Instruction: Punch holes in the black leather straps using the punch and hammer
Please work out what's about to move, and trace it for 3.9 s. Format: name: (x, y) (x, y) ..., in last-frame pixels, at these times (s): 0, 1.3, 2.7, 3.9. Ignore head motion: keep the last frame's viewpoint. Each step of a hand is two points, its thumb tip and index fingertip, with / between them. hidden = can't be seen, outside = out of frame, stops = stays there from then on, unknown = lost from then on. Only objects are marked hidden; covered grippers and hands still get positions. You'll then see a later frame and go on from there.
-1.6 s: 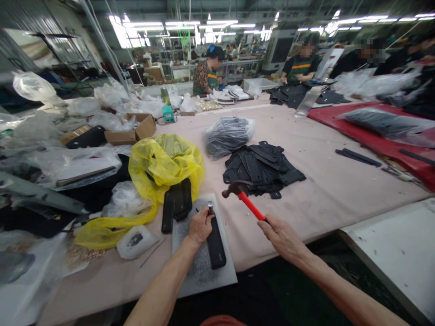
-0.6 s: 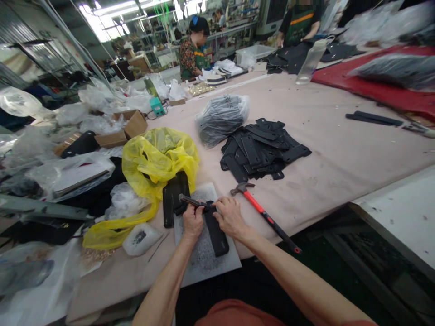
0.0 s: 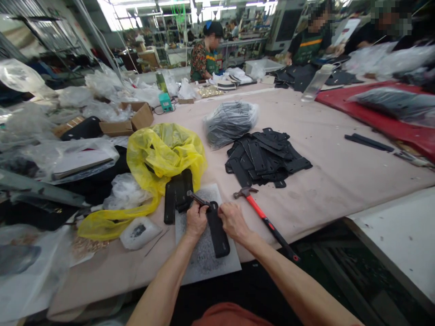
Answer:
black leather strap: (217, 231) (214, 216) (208, 193) (207, 192)
right hand: (223, 214)/(220, 215) (223, 238)/(223, 218) (217, 213)/(215, 204) (220, 212)/(218, 204)

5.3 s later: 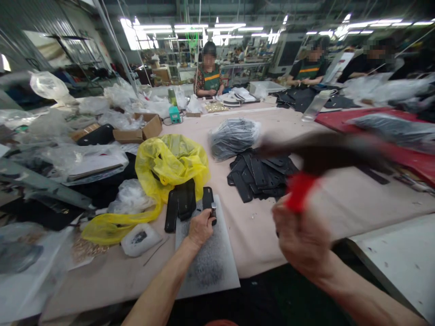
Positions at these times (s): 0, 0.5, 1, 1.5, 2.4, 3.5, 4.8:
red and black claw hammer: (296, 199) (261, 230) (260, 234) stops
metal hole punch: (213, 210) (207, 211) (209, 210) (192, 206) (191, 210) (187, 221) (201, 208)
black leather strap: (209, 202) (209, 202) (209, 203) (208, 206) (224, 200) hidden (266, 163)
black leather strap: hidden hidden hidden hidden hidden (185, 194) (217, 238)
left hand: (211, 218)/(213, 217) (212, 217)/(213, 215) (217, 212)/(218, 214) (200, 214)/(202, 213) (197, 216)/(198, 218) (194, 228)/(196, 227) (210, 212)/(212, 210)
right hand: (277, 209)/(276, 215) (264, 232)/(263, 234) (218, 225)/(215, 219) (215, 224)/(213, 217) (228, 203)/(230, 203) (184, 207)/(188, 194) (224, 255)/(227, 237)

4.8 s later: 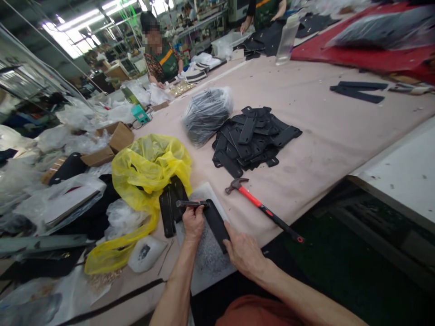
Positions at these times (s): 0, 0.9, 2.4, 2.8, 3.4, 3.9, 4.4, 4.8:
red and black claw hammer: (262, 207) (262, 207) (241, 201) (246, 198) (250, 195) (260, 202) stops
metal hole punch: (190, 205) (195, 207) (205, 199) (206, 199) (203, 200) (187, 206) (186, 205) (189, 214)
black leather strap: (217, 226) (217, 226) (219, 231) (219, 231) (219, 231) (217, 228) (212, 214) (204, 202)
left hand: (201, 205)/(203, 202) (206, 205)/(206, 203) (207, 206)/(209, 204) (207, 206)/(209, 204) (206, 206)/(208, 206) (197, 207)/(199, 206) (198, 207)/(199, 204) (200, 215)/(203, 211)
right hand: (227, 241)/(227, 222) (227, 241)/(226, 222) (240, 203)/(249, 208) unknown

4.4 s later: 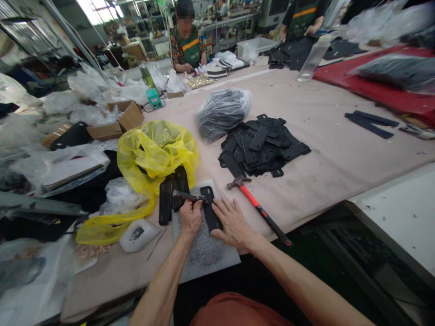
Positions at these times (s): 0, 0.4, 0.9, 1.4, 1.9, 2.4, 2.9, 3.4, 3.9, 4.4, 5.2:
red and black claw hammer: (258, 207) (258, 207) (258, 207) (258, 207) (258, 207) (258, 207) (255, 207) (271, 168) (351, 129) (261, 201) (256, 211)
metal hole punch: (188, 197) (190, 205) (191, 202) (192, 203) (192, 203) (197, 203) (203, 201) (206, 199) (207, 198) (208, 199) (184, 201)
black leather strap: (211, 210) (206, 197) (203, 193) stops
left hand: (200, 200)/(201, 198) (201, 209)/(204, 206) (201, 206)/(204, 203) (203, 206)/(205, 202) (204, 205)/(205, 202) (205, 205)/(207, 202) (206, 207)/(209, 203) (206, 207)/(208, 206) (207, 208)/(209, 205) (207, 207)/(209, 206) (193, 207)/(195, 205)
right hand: (212, 234)/(212, 206) (212, 220)/(211, 201) (212, 213)/(211, 197) unknown

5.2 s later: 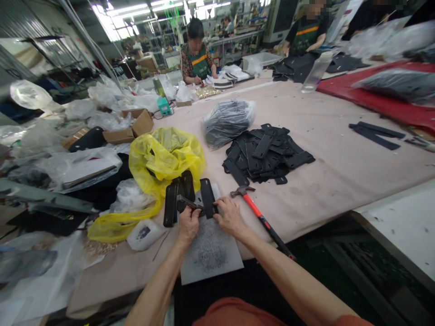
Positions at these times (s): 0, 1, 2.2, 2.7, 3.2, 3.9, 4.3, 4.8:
metal hole punch: (190, 203) (196, 209) (195, 213) (173, 212) (175, 191) (198, 200) (198, 201) (206, 201)
black leather strap: (208, 197) (251, 153) (264, 149) stops
black leather strap: hidden hidden hidden (202, 192) (207, 196) (216, 229) stops
left hand: (198, 208)/(201, 207) (198, 216)/(200, 213) (197, 216)/(200, 212) (185, 211)/(186, 207) (185, 191)/(186, 190) (206, 205)/(209, 203) (209, 205)/(210, 202) (212, 205)/(214, 202)
right hand: (217, 214)/(215, 205) (231, 158)/(240, 147) unknown

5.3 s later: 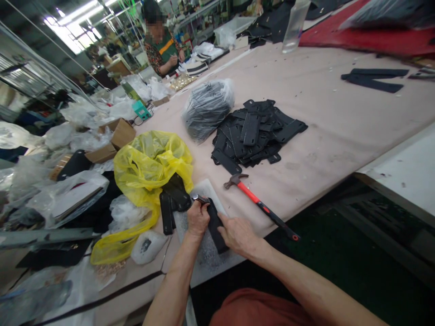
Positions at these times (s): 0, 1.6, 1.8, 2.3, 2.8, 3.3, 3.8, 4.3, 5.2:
red and black claw hammer: (260, 203) (243, 208) (261, 198) (249, 201) (249, 201) (249, 201) (249, 201) (249, 201) (249, 206)
metal hole punch: (200, 198) (203, 199) (203, 198) (199, 203) (187, 209) (184, 206) (188, 209) (191, 209) (199, 203)
black leather strap: (216, 226) (215, 231) (215, 231) (213, 229) (214, 226) (201, 198) stops
left hand: (204, 203)/(206, 200) (205, 205)/(206, 204) (204, 205)/(206, 205) (203, 204)/(206, 202) (196, 211)/(199, 207) (194, 208)/(197, 204) (199, 211)/(201, 206) (201, 210)/(203, 205) (204, 209)/(206, 204)
right hand: (220, 227)/(219, 214) (246, 210)/(258, 214) (258, 207)/(267, 212) (212, 234)/(209, 213) (214, 246)/(211, 216) (206, 217)/(202, 197) (211, 214)/(206, 199) (213, 214)/(207, 198) (245, 212)/(246, 210)

